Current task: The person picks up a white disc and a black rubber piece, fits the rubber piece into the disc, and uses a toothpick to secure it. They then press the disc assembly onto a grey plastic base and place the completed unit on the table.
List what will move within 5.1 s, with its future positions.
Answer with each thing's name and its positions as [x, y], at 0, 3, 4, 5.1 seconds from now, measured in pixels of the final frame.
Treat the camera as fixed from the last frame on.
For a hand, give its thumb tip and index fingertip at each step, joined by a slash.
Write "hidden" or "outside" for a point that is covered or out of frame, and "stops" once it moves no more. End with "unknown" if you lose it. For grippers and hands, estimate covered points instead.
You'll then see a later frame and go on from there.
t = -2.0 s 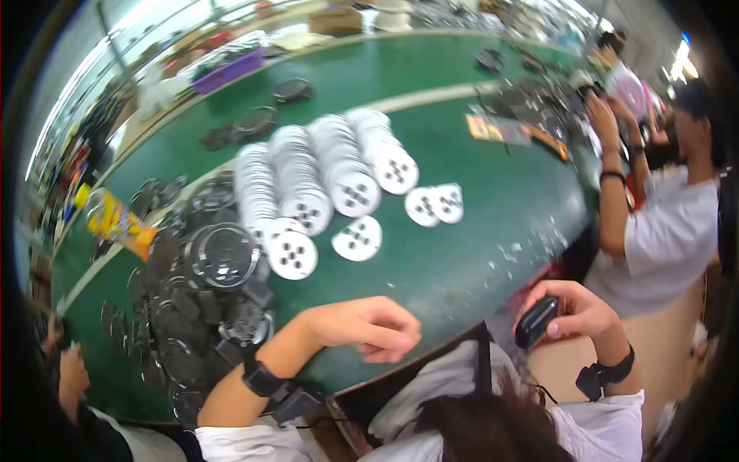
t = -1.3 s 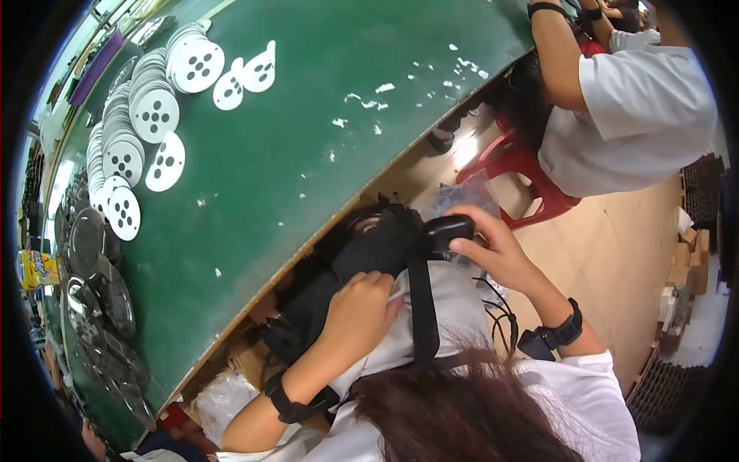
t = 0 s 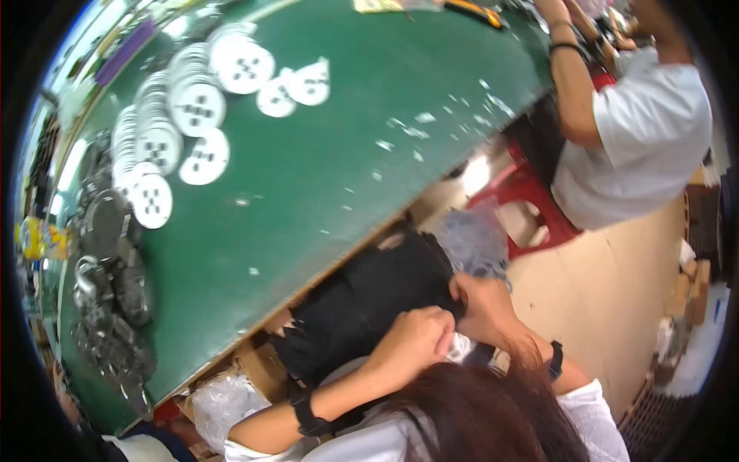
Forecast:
left hand: [444, 338]/[446, 334] [123, 407]/[111, 410] [116, 353]/[78, 340] [120, 338]/[85, 320]
right hand: [459, 317]/[459, 297] [47, 282]/[61, 262] [150, 99]/[152, 76] [190, 41]/[193, 27]

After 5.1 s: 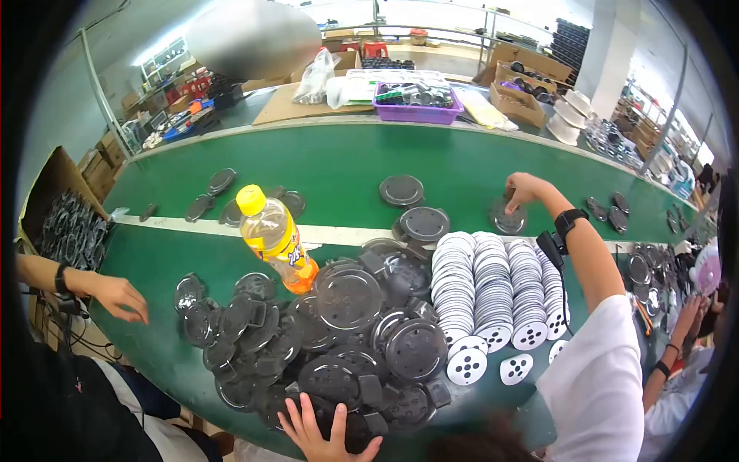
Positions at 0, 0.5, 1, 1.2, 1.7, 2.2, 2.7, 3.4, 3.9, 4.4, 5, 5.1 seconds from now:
grey plastic base: [508, 216] [386, 285] stops
grey plastic base: [424, 223] [424, 223] [422, 224] [418, 223] [415, 232] [471, 179] [470, 197] [248, 293] stops
grey plastic base: [401, 189] [401, 189] [401, 189] [401, 189] [401, 189] [458, 185] [436, 207] [171, 328] hidden hidden hidden hidden
grey plastic base: [290, 204] [290, 204] [290, 204] [290, 204] [290, 204] [290, 204] [290, 204] [290, 204] [290, 204] [428, 211] [288, 347] [288, 347]
right hand: [510, 211]/[511, 191] [423, 233]/[431, 216] [429, 228]/[444, 198] [422, 224]/[432, 202] [421, 236]/[423, 211] [473, 176]/[485, 180] [470, 195]/[479, 192] [258, 292]/[272, 302] [386, 182]/[391, 190] [442, 212]/[446, 199] [329, 227]/[343, 221] [348, 199]/[357, 184]

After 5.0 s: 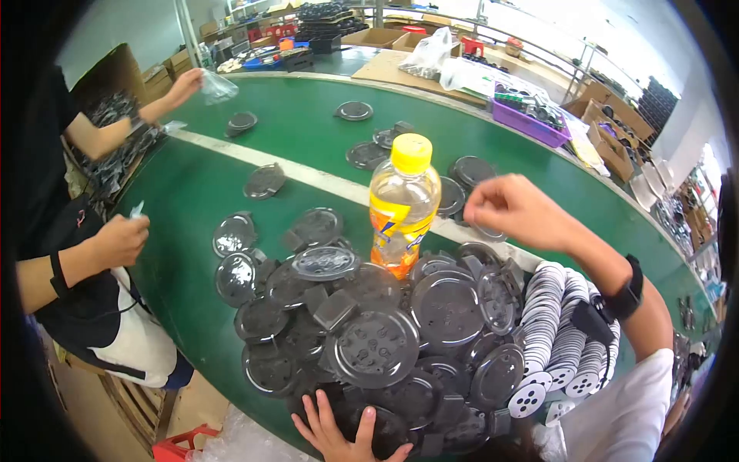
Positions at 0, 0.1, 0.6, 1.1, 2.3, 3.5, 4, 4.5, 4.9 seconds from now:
grey plastic base: [473, 172] [473, 172] [501, 182] [510, 199] [465, 328] stops
grey plastic base: [464, 204] [464, 204] [464, 204] [464, 204] [531, 245] [414, 364] [383, 397] stops
grey plastic base: hidden hidden [429, 143] [429, 143] [429, 143] [429, 143] [529, 188] [541, 194] [528, 225]
grey plastic base: hidden hidden hidden hidden [517, 209] [517, 209] [517, 209] [517, 209] [536, 234]
left hand: [411, 442]/[371, 404] [411, 445]/[368, 407] [404, 448]/[357, 407] [405, 449]/[356, 406] unknown
right hand: [470, 218]/[478, 216] [478, 191]/[486, 179] [497, 197]/[505, 173] [505, 206]/[497, 180] [531, 254]/[525, 226] [439, 362]/[456, 324] [523, 203]/[526, 176] [539, 188]/[547, 191] [531, 219]/[540, 208]

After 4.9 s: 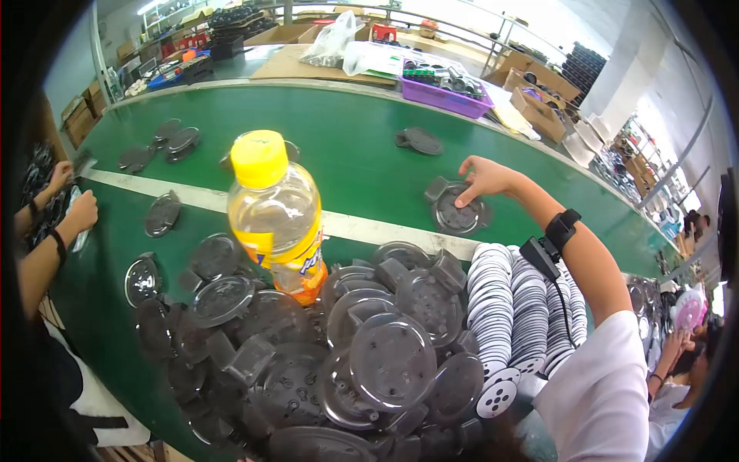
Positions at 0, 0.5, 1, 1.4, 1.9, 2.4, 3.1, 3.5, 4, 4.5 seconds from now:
grey plastic base: [456, 208] [471, 248] [304, 447] hidden hidden hidden hidden hidden hidden hidden
grey plastic base: [466, 217] [479, 294] [321, 430] hidden hidden hidden hidden hidden hidden hidden
white disc with holes: hidden hidden hidden hidden hidden hidden [586, 441] [516, 455] [524, 448] [521, 450]
white disc with holes: hidden hidden [557, 410] [557, 410] [557, 410] [556, 413] [562, 448] [489, 450] [503, 442] [495, 434]
curled white backing papers: hidden hidden hidden [586, 402] [586, 402] [586, 402] [586, 402] [586, 402] [591, 380] [586, 382]
curled white backing paper: hidden hidden hidden [581, 381] [581, 381] [581, 381] [581, 381] [585, 386] [597, 377] [597, 388]
left hand: outside outside outside outside outside outside outside [514, 458]/[511, 446] [517, 452]/[523, 434] [522, 452]/[533, 435]
right hand: [459, 200]/[467, 186] [474, 219]/[472, 223] [540, 397]/[514, 368] [666, 400]/[656, 399] [599, 372]/[593, 368] [562, 414]/[573, 387] [589, 440]/[594, 440] [579, 424]/[598, 400] [575, 398]/[587, 385] [568, 412]/[569, 408]

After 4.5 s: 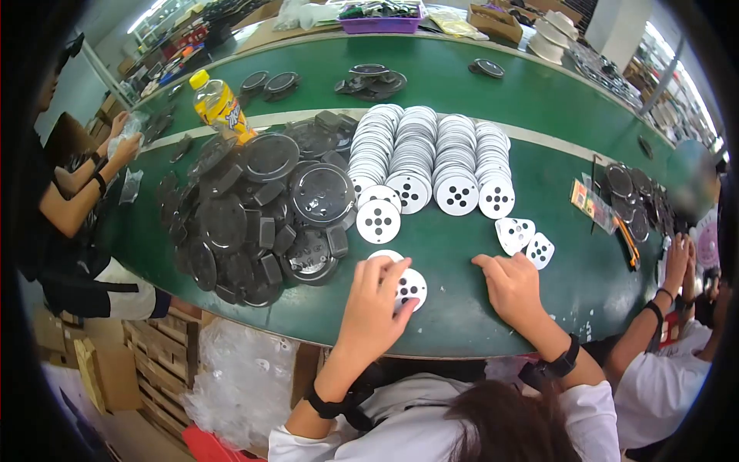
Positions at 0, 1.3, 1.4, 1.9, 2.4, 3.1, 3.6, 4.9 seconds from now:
white disc with holes: [405, 290] [449, 343] [445, 345] [440, 343] [435, 352] [444, 353] [459, 353] [444, 363]
toothpick: hidden [487, 336] [482, 335] [475, 331] [469, 340] hidden hidden hidden
left hand: [414, 299]/[412, 267] [463, 342]/[469, 325] [460, 343]/[466, 327] [456, 340]/[456, 323] [450, 348]/[450, 335] [455, 346]/[462, 329] [455, 350]/[466, 330] [449, 352]/[460, 342]
right hand: [491, 272]/[485, 261] [482, 336]/[487, 325] [480, 335]/[483, 323] [471, 332]/[475, 320] [466, 342]/[476, 328] [463, 341]/[482, 336] [462, 350]/[489, 337] [469, 352]/[479, 348]

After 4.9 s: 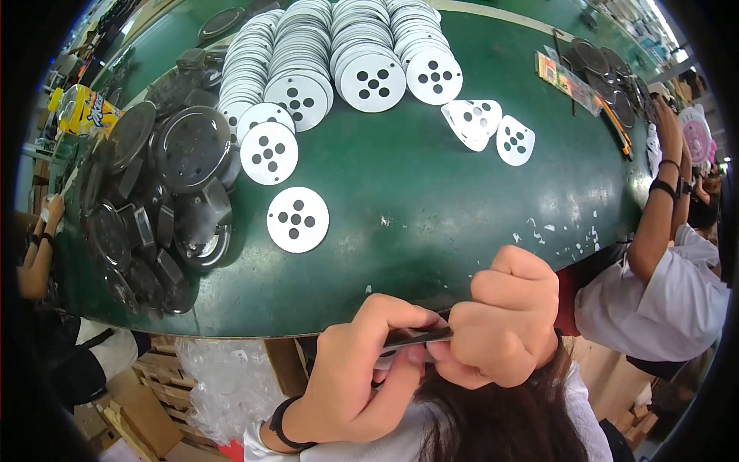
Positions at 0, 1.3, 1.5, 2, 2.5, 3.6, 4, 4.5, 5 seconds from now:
grey plastic base: [202, 232] [202, 232] [202, 232] [202, 232] [202, 232] [202, 232] [202, 224] [294, 293] [329, 280]
white disc with holes: [406, 352] [444, 215] stops
black rubber piece: [413, 336] [344, 285] [356, 331] [336, 348] [358, 296] [363, 295] [395, 288] [400, 323] [416, 316]
toothpick: hidden hidden hidden hidden hidden hidden hidden [492, 299] [521, 320]
left hand: [407, 341]/[421, 321] [313, 294]/[301, 268] [354, 340]/[306, 274] [340, 364]/[288, 268] [332, 307]/[313, 273] [297, 294]/[287, 304] [233, 227]/[204, 222] [225, 304]/[232, 240] [233, 297]/[257, 235]
right hand: [441, 330]/[456, 329] [521, 213]/[533, 205] [498, 251]/[475, 260] [387, 407]/[378, 343] [392, 298]/[403, 291] [384, 305]/[411, 284] [402, 296]/[428, 285] [411, 323]/[434, 306] [418, 329]/[450, 320]

